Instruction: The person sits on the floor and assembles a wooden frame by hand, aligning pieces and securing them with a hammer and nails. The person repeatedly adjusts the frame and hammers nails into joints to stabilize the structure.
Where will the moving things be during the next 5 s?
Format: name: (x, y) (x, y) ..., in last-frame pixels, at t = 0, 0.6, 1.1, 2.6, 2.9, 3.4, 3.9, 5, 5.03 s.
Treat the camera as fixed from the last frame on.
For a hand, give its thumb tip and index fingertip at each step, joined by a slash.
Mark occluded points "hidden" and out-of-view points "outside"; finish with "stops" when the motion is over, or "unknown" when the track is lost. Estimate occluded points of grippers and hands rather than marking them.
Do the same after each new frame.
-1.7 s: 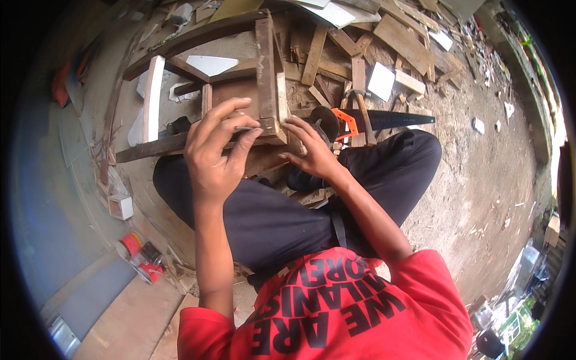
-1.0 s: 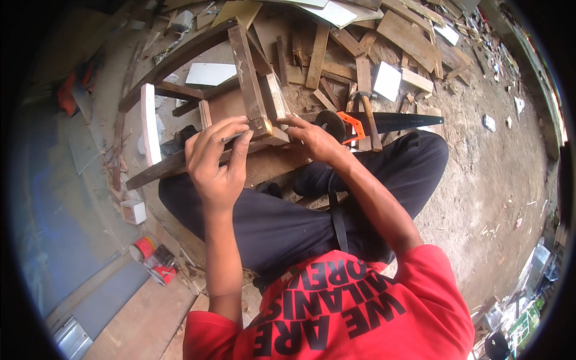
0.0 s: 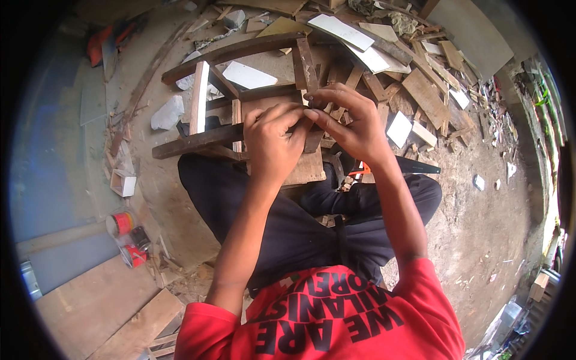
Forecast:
dark wooden frame with white crossbar: (243, 94) (241, 99) (238, 102) (254, 99) (258, 99) (274, 88) (260, 90) (246, 91) (245, 90)
claw hammer with wooden handle: (381, 152) (381, 152) (381, 152) (381, 152) (381, 152) (375, 132) (379, 149) (381, 102) (384, 104)
metal nail: (304, 110) (310, 110) (306, 116) (314, 115) (303, 116) (305, 119) (305, 117) (315, 120) (316, 119)
left hand: (310, 117)/(307, 112) (305, 122)/(306, 116) (299, 113)/(294, 95) (306, 115)/(307, 105) (296, 119)/(298, 110) (291, 121)/(296, 115) (299, 119)/(302, 112) (310, 123)/(307, 113) (311, 123)/(308, 113)
right hand: (313, 111)/(312, 95) (320, 113)/(321, 101) (319, 119)/(321, 110) (310, 157)/(315, 135) (305, 157)/(307, 141) (354, 145)/(358, 132) (369, 153)/(382, 151) (410, 147)/(397, 147) (412, 151)/(399, 151)

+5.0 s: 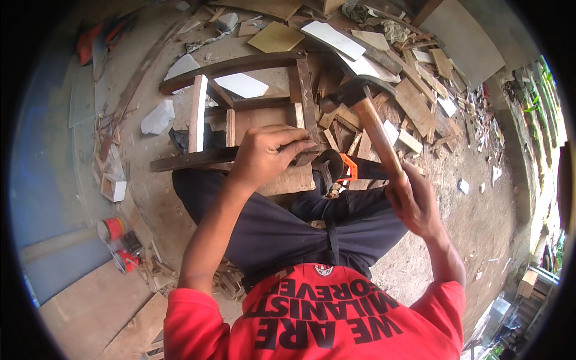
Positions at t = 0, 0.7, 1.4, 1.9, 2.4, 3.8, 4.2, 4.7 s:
claw hammer with wooden handle: (375, 128) (376, 141) (374, 141) (363, 151) (360, 149) (328, 134) (331, 137) (373, 142)
left hand: (307, 145)/(304, 134) (310, 148)/(309, 138) (309, 150)/(307, 139) (307, 151)/(305, 140) (308, 149)/(306, 139) (311, 167)/(284, 144) (310, 161)/(290, 139) (310, 164)/(288, 142)
right hand: (399, 174)/(387, 170) (398, 199)/(400, 182) (398, 199)/(403, 190) (392, 202)/(395, 191) (399, 197)/(406, 187) (311, 158)/(315, 158) (324, 151)/(330, 155) (378, 185)/(367, 180)

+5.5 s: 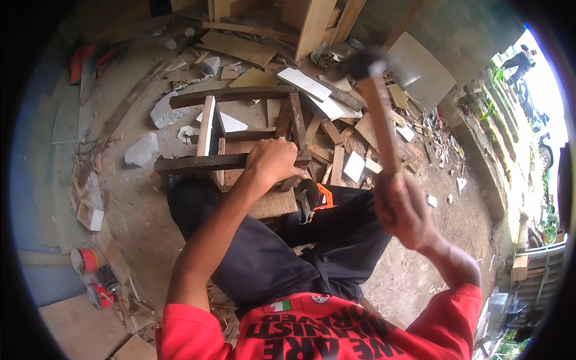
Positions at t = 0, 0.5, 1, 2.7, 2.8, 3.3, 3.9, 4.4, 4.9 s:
claw hammer with wooden handle: (381, 117) (358, 144) (344, 152) (348, 160) (345, 165) (422, 114) (345, 156) (342, 156) (348, 155)
left hand: (305, 179)/(282, 160) (306, 171)/(293, 140) (301, 155)/(302, 150) (308, 169)/(295, 155) (303, 176)/(280, 159) (302, 179)/(276, 161) (302, 172)/(297, 144) (299, 172)/(306, 142) (301, 172)/(307, 140)
right hand: (397, 177)/(377, 201) (372, 179)/(365, 201) (359, 189)/(349, 206) (371, 193)/(366, 221) (367, 197)/(361, 223) (409, 168)/(389, 200) (364, 186)/(361, 212) (368, 189)/(364, 216) (375, 193)/(372, 218)

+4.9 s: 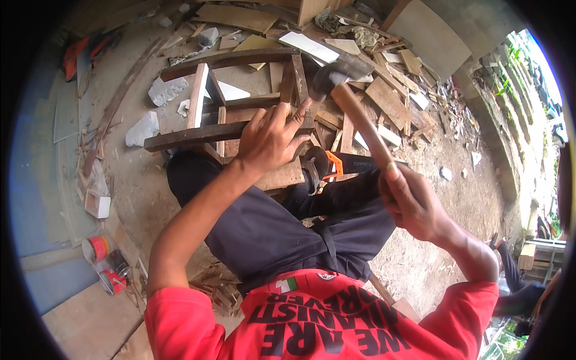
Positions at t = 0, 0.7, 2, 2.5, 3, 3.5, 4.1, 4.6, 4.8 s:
dark wooden frame with white crossbar: (239, 97) (241, 99) (217, 93) (128, 144) (147, 170) (132, 182) (172, 171) (211, 174) (218, 170)
claw hammer with wooden handle: (358, 119) (344, 118) (341, 149) (341, 149) (341, 149) (341, 149) (341, 149) (341, 149) (316, 135)
metal nail: hidden hidden (225, 127) (113, 166) (146, 187) (120, 198) (189, 192) hidden hidden
wooden stool with square plywood top: (270, 164) (270, 164) (258, 137) (258, 96) (290, 68) (267, 83) stops
black plastic bag: hidden hidden (209, 171) (209, 171) (209, 171) (197, 155) (201, 131) (196, 136) (196, 136)
left hand: (305, 138)/(311, 103) (286, 143)/(274, 123) (228, 144)/(225, 129) (139, 180)/(133, 155) (161, 201)/(151, 180) (139, 205)/(132, 197) (198, 194)/(190, 189) (249, 190)/(240, 184) (255, 182)/(245, 176)
right hand: (390, 165)/(386, 194) (347, 139)/(349, 153) (290, 129)/(285, 140) (293, 80)/(293, 92) (300, 78)/(310, 63) (225, 181)/(211, 177) (231, 139)/(222, 134) (301, 146)/(298, 136) (316, 136)/(316, 128)

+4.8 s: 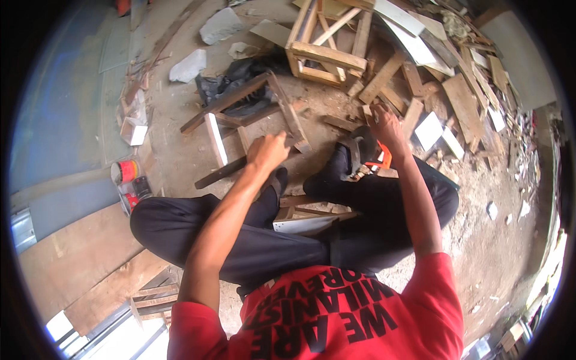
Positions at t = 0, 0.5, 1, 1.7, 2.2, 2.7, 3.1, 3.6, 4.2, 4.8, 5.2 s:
dark wooden frame with white crossbar: (248, 128) (249, 130) (254, 129) (254, 127) (241, 121) (238, 121) (234, 121) (242, 122) (249, 121) (246, 121) (244, 121)
claw hammer with wooden handle: (370, 115) (384, 126) (364, 115) (326, 137) (313, 125) (308, 128) (310, 125) (317, 145) (313, 151) (314, 152) (317, 148)
left hand: (285, 149)/(277, 140) (293, 148)/(282, 133) (291, 146)/(281, 135) (296, 148)/(283, 137) (285, 141)/(270, 124) (287, 142)/(273, 132) (290, 142)/(276, 133) (293, 145)/(281, 142) (299, 145)/(287, 141) (302, 142)/(288, 136) (299, 144)/(284, 140)
right hand: (369, 117)/(371, 107) (389, 137)/(391, 134) (364, 124)/(368, 133) (318, 142)/(325, 145) (304, 134)/(311, 137) (295, 133)/(301, 137) (302, 140)/(310, 136) (301, 176)/(310, 169) (297, 174)/(309, 173) (304, 179)/(312, 176) (307, 176)/(314, 190)

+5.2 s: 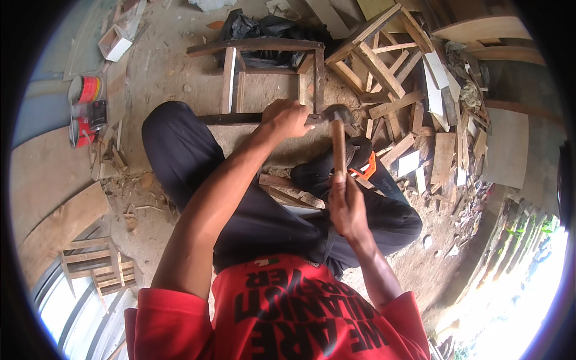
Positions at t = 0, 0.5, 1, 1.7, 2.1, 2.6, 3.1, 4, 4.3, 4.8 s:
claw hammer with wooden handle: (339, 146) (338, 153) (348, 143) (345, 159) (345, 149) (332, 160) (343, 149) (334, 152) (338, 148) (329, 151)
right hand: (340, 174)/(332, 186) (337, 186)/(331, 192) (343, 180)/(332, 179) (343, 187)/(331, 198) (342, 185)/(331, 190) (336, 191)/(332, 197) (341, 184)/(328, 192) (331, 186)/(321, 184) (331, 188)/(325, 182) (334, 185)/(326, 189)

